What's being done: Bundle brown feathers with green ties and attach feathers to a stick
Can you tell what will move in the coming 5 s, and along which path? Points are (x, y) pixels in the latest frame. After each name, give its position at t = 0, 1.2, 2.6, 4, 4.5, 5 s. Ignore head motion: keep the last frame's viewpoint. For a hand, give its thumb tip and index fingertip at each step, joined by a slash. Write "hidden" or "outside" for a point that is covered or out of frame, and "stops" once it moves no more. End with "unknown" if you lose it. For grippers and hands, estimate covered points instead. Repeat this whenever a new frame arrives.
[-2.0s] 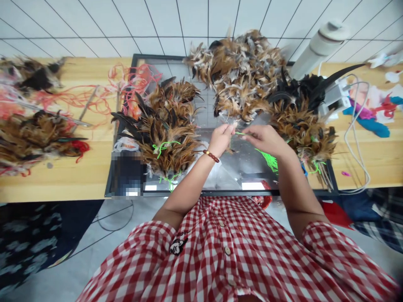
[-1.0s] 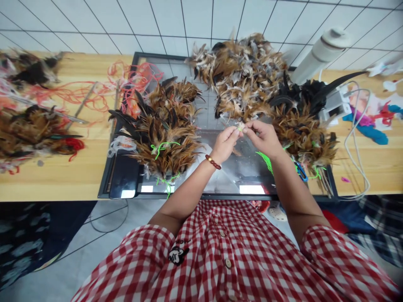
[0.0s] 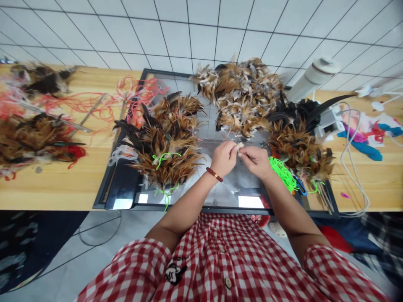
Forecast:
green tie: hidden (233, 141) hidden (244, 148) stops
left hand: (238, 146)/(237, 153) (237, 139)/(237, 143) (245, 157)/(245, 164) (244, 147)/(242, 153) (241, 148)/(241, 151) (243, 145)/(243, 147)
right hand: (237, 155)/(238, 160) (242, 150)/(240, 153) (242, 153)/(243, 153) (246, 150)/(246, 147) (241, 153)/(246, 152) (241, 154)/(242, 155)

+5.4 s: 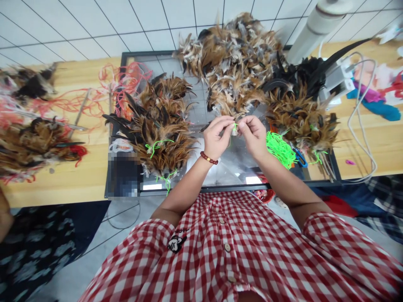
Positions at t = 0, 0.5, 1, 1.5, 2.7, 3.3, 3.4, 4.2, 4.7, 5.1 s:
green tie: (235, 128) (239, 122) (227, 126) (243, 125) hidden hidden hidden hidden hidden hidden
bunch of loose brown feathers: hidden hidden hidden hidden (213, 109) (228, 109) (230, 109) (206, 106) stops
left hand: (234, 124)/(236, 124) (227, 118)/(223, 129) (220, 108)/(213, 122) (241, 143)/(242, 147) (222, 105)/(220, 105) (228, 117)/(226, 111) (230, 118)/(229, 112) (208, 105)/(206, 112) (211, 108)/(208, 114) (212, 109)/(209, 114)
right hand: (240, 123)/(239, 127) (251, 115)/(248, 124) (238, 123)/(241, 126) (243, 128)/(241, 139) (281, 126)/(277, 125) (231, 108)/(239, 110) (228, 111)/(236, 113) (239, 110)/(236, 110) (224, 111)/(221, 113) (237, 102)/(233, 94)

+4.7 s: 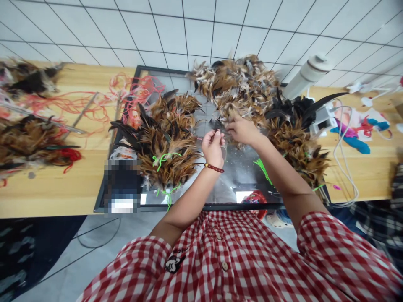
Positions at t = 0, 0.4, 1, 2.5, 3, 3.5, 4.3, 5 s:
left hand: (221, 127)/(217, 132) (222, 128)/(219, 132) (225, 129)/(221, 132) (221, 128)/(217, 131) (220, 130)/(219, 130) (223, 131)/(223, 131) (227, 135)/(229, 135) (224, 128)/(224, 133)
right hand: (231, 130)/(226, 131) (242, 123)/(238, 116) (249, 120)/(248, 115) unknown

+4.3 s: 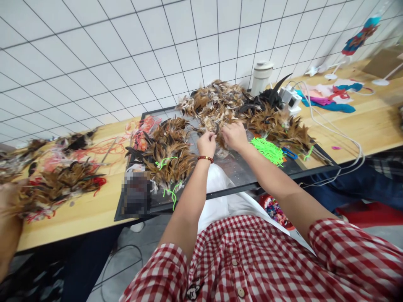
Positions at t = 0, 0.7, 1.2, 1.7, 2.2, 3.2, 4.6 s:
bunch of loose brown feathers: (205, 130) (205, 130) (211, 130) (223, 134) (218, 131) (217, 132) (204, 130)
left hand: (214, 136)/(216, 135) (208, 130)/(209, 132) (211, 129)/(211, 131) (229, 137)/(224, 138) (219, 132)/(218, 134) (218, 131)/(217, 133) (205, 125)/(206, 126)
right hand: (222, 132)/(223, 133) (230, 125)/(228, 125) (223, 125)/(224, 126) (222, 121)/(225, 115) (216, 127)/(220, 130) (214, 135)/(216, 132) (225, 132)/(222, 133)

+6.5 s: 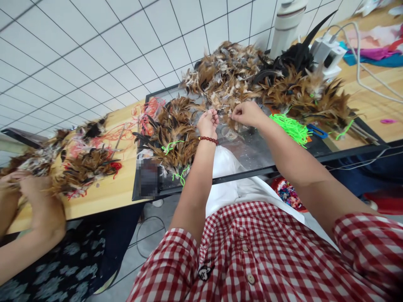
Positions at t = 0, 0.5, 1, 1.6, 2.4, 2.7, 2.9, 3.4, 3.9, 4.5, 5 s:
left hand: (210, 110)/(213, 108) (220, 102)/(222, 103) (216, 101)/(218, 105) (206, 107)/(209, 108) (207, 104)/(210, 106) (207, 103)/(210, 106) (209, 106)/(212, 108) (218, 105)/(218, 108) (207, 104)/(210, 105) (213, 103)/(215, 107) (215, 108)/(217, 109)
right hand: (232, 119)/(233, 119) (230, 106)/(233, 104) (231, 101)/(235, 101) (236, 113)/(231, 105) (230, 111)/(234, 109) (228, 114)/(225, 116) (225, 119)/(223, 120) (227, 102)/(233, 105) (235, 83)/(239, 95) (279, 144)/(274, 140) (212, 103)/(222, 106)

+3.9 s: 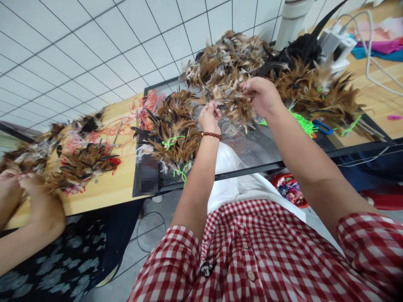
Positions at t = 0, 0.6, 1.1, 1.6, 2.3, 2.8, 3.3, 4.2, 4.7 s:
bunch of loose brown feathers: (208, 103) (212, 102) (213, 100) (218, 102) (218, 105) (212, 102) (223, 101) (214, 99) (214, 104)
left hand: (209, 97)/(212, 98) (215, 96)/(217, 100) (217, 102)/(219, 102) (224, 105)/(224, 107) (223, 106)/(224, 107) (217, 103)/(218, 103) (226, 105)/(225, 108) (218, 100)/(219, 100) (217, 102)/(218, 103)
right hand: (239, 74)/(243, 88) (285, 138)/(279, 135) (215, 95)/(225, 99) (222, 104)/(226, 104) (222, 112)/(219, 92) (237, 115)/(243, 111) (224, 92)/(238, 92) (233, 99)/(236, 99) (233, 102)/(230, 105)

